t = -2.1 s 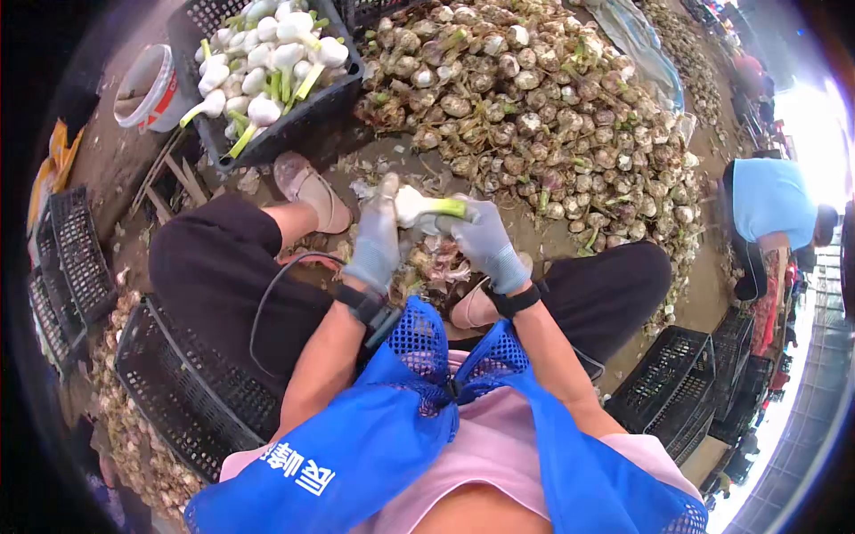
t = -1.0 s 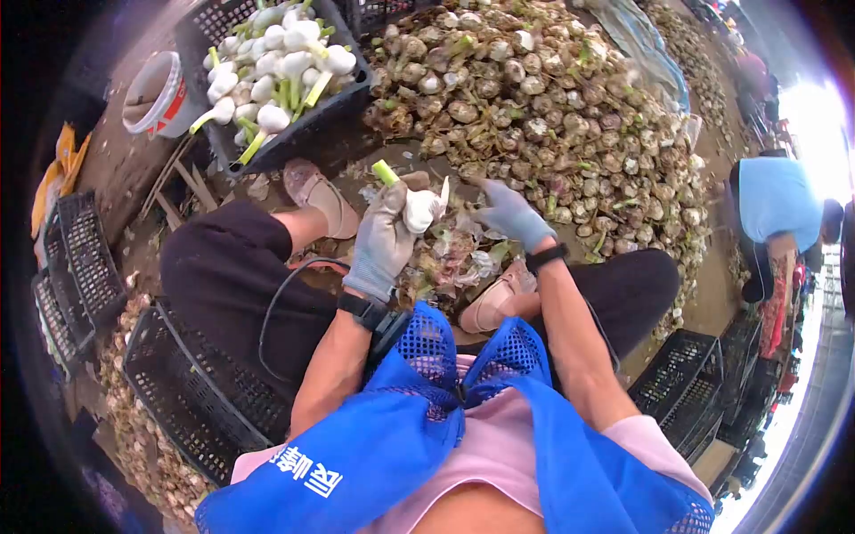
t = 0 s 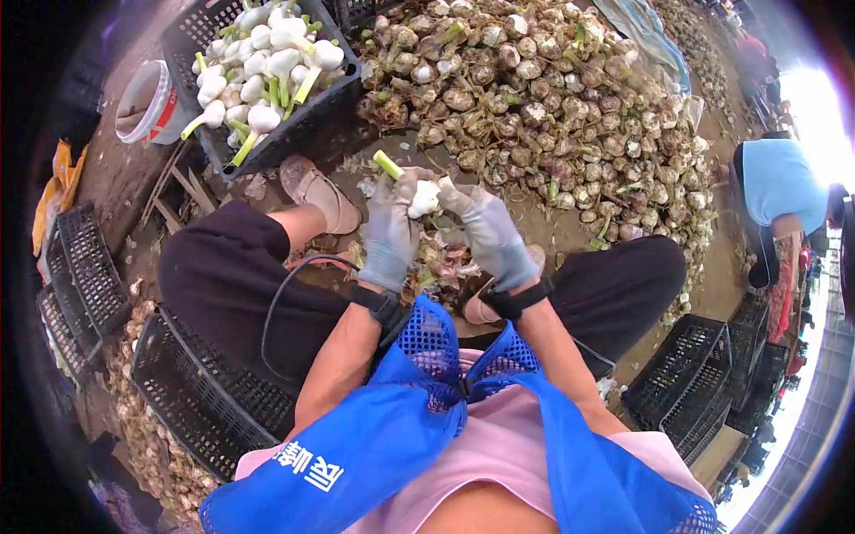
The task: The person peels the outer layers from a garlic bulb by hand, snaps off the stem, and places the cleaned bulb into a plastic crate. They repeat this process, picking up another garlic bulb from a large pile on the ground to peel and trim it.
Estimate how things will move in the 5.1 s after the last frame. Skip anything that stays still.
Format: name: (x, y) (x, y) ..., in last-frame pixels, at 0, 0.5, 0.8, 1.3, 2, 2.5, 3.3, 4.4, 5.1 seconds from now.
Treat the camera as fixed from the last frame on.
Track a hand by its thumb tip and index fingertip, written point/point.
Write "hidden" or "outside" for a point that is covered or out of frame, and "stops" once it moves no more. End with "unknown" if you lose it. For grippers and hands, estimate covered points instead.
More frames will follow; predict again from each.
large garlic bulb with thick green stem: (423, 198) (417, 193) (423, 198) (431, 192) (418, 195) (424, 205) (287, 33) stops
left hand: (409, 171)/(422, 172) (395, 170)/(403, 168) (401, 177)/(412, 177) (423, 176)/(418, 175) (394, 177)/(407, 167) (410, 178)/(425, 175) (411, 184)/(422, 183) (434, 187)/(441, 168) (455, 197)/(426, 159)
right hand: (446, 193)/(440, 194) (444, 193)/(449, 175) (430, 201)/(440, 186) (441, 207)/(452, 176) (462, 205)/(467, 177) (427, 218)/(433, 176) (568, 130)/(579, 130) (477, 188)/(469, 184) (471, 182)/(460, 174)

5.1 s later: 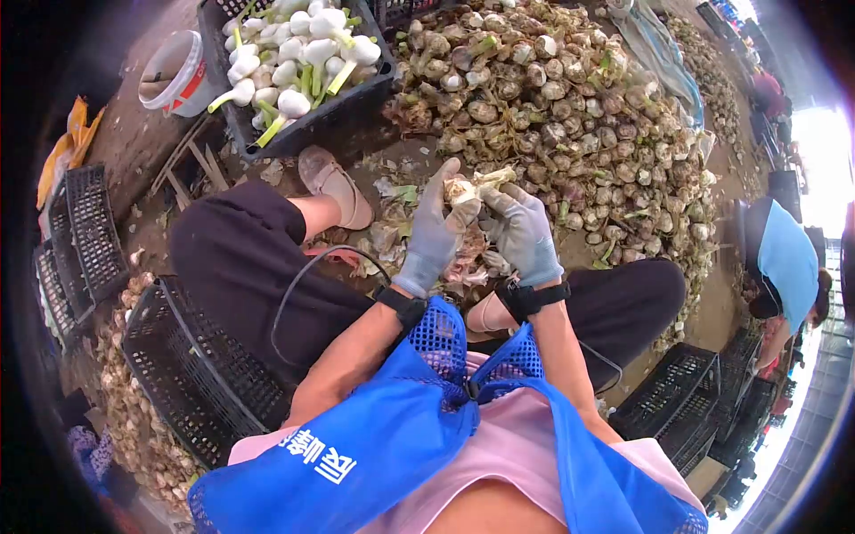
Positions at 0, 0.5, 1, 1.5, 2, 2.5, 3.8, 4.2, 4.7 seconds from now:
garlic bulb with green stem: (460, 192) (462, 202) (471, 183) (464, 195) (448, 199) (450, 199) (446, 229) (302, 20) (268, 44)
left hand: (479, 203)/(454, 164) (447, 180)/(448, 177) (458, 185)/(455, 179) (442, 177)/(451, 173) (427, 170)/(446, 170) (440, 174)/(443, 175) (402, 189)/(417, 190) (413, 185)/(421, 184) (461, 181)/(469, 179)
right hand: (495, 191)/(486, 183) (482, 209)/(474, 202) (487, 207)/(478, 197) (484, 210)/(478, 206) (498, 205)/(497, 193) (478, 205)/(469, 192) (448, 218)/(439, 203) (542, 130)/(545, 113) (584, 149)/(574, 145)

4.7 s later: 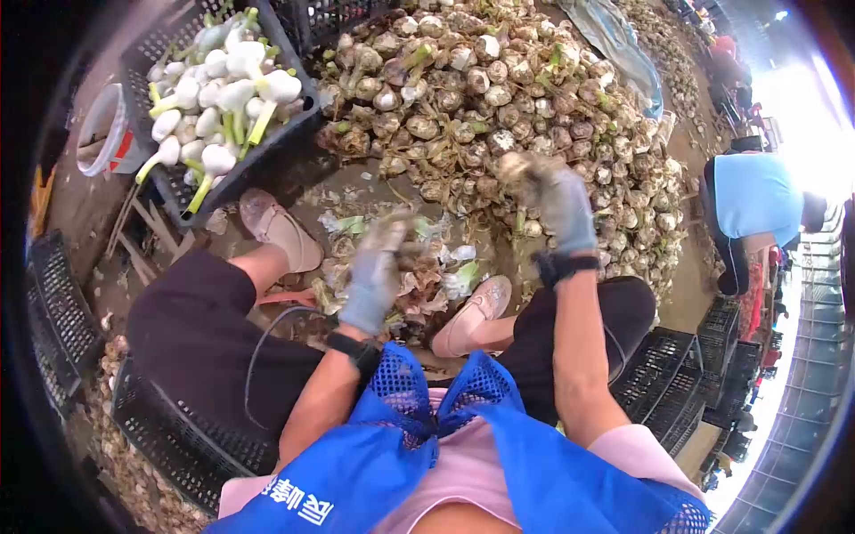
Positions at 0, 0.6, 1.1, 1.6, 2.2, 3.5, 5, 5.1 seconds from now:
small garlic bulb with thin stem: (516, 170) (399, 253) (401, 252) (391, 254) (399, 260) (377, 253) (400, 255) hidden
left hand: (399, 226)/(409, 219) (392, 256)/(404, 239) (386, 248)/(406, 236) (364, 235)/(393, 250) (385, 244)/(408, 251) (360, 232)/(367, 229) (372, 233)/(383, 235) (356, 232)/(368, 236)
right hand: (534, 168)/(523, 164) (425, 249)/(412, 244) (424, 247)/(412, 244) (419, 245)/(413, 238) (430, 266)/(418, 258) (404, 252)/(404, 246) (394, 262)/(397, 231) (405, 240)/(398, 233)

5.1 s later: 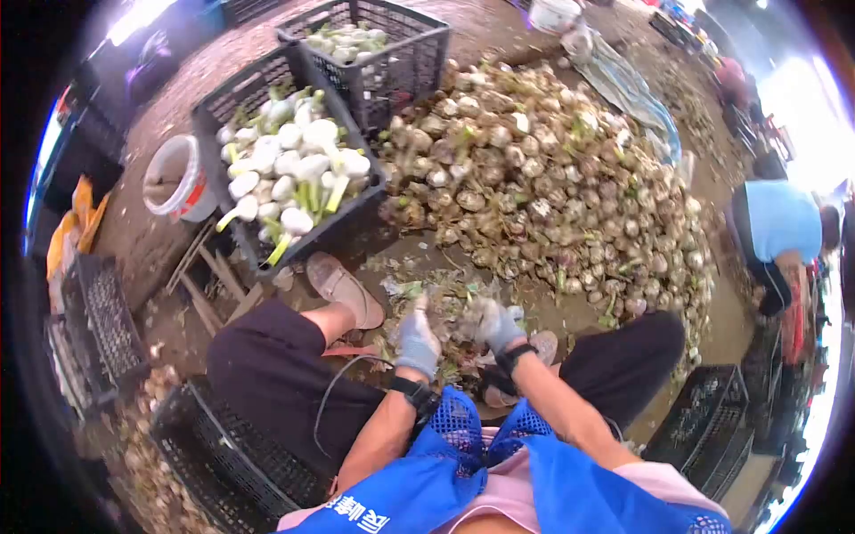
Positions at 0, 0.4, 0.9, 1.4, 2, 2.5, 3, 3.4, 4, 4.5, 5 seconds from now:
small garlic bulb with short stem: hidden hidden (553, 225) (457, 294) (455, 295) (452, 293) (454, 292) (451, 305) (464, 302) (468, 301) (452, 308)
left hand: (420, 290)/(431, 295) (430, 292)/(439, 292) (458, 290)/(463, 285) (469, 300)/(457, 276) (440, 294)/(456, 284) (454, 292)/(452, 274) (447, 291)/(452, 275) (436, 294)/(450, 294) (468, 298)/(455, 282) (464, 301)/(464, 288) (442, 291)/(453, 285)
right hand: (462, 299)/(455, 293) (502, 194)/(507, 181) (552, 227)/(552, 220) (477, 283)/(470, 277) (477, 287)/(469, 285) (473, 283)/(465, 282) (478, 290)/(468, 283) (473, 300)/(469, 297) (484, 307)/(474, 302) (482, 300)/(479, 293) (498, 291)/(492, 292)

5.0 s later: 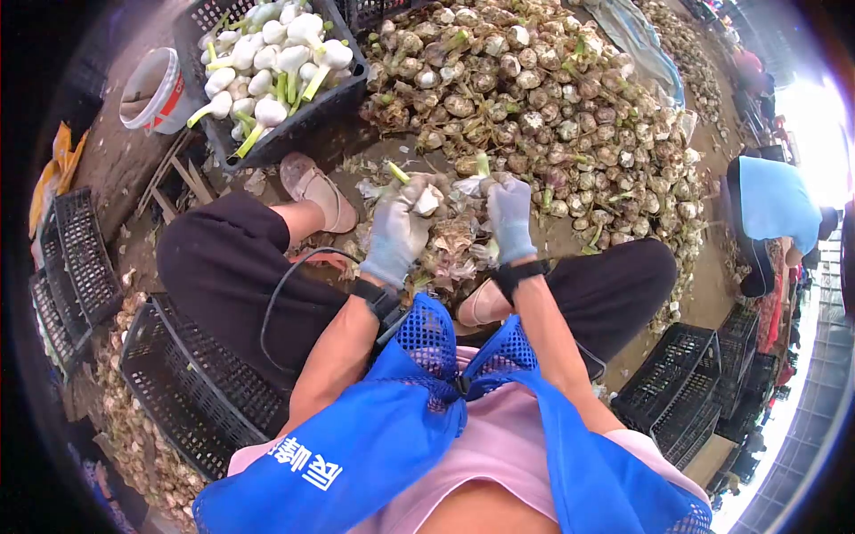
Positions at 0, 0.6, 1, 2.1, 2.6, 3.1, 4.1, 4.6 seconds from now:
small garlic bulb with short stem: (427, 200) (430, 203) (429, 202) (406, 197) (412, 215) (426, 18) hidden hidden
left hand: (417, 179)/(430, 175) (424, 182)/(432, 176) (425, 182)/(429, 178) (384, 174)/(396, 185) (391, 187)/(400, 197) (395, 181)/(396, 176) (427, 198)/(439, 200) (415, 166)/(439, 159)
right hand: (480, 191)/(473, 193) (448, 197)/(445, 180) (450, 202)/(448, 183) (436, 259)/(440, 243) (429, 242)/(431, 236) (446, 21)/(440, 19) (533, 118)/(541, 125) (466, 184)/(471, 159)

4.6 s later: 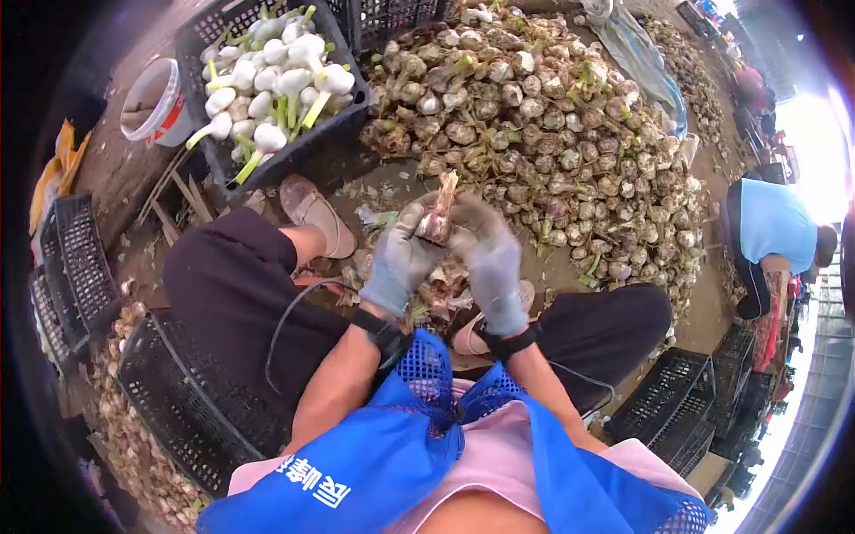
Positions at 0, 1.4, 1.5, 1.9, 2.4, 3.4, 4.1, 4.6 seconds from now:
purple-skinned garlic bulb: (434, 224) (436, 235) (437, 234) (444, 240) (439, 242) (444, 267) (428, 262) (418, 259)
left hand: (415, 204)/(439, 196) (447, 233)/(439, 203) (438, 228)/(432, 199) (436, 219)/(438, 209) (425, 212)/(434, 212) (458, 248)/(465, 238) (449, 249)/(450, 240) (398, 212)/(404, 228)
right hand: (465, 227)/(470, 200) (462, 247)/(455, 232) (466, 251)/(457, 234) (465, 226)/(452, 223) (459, 226)/(448, 222) (472, 242)/(447, 229) (463, 239)/(438, 228) (468, 244)/(460, 233)

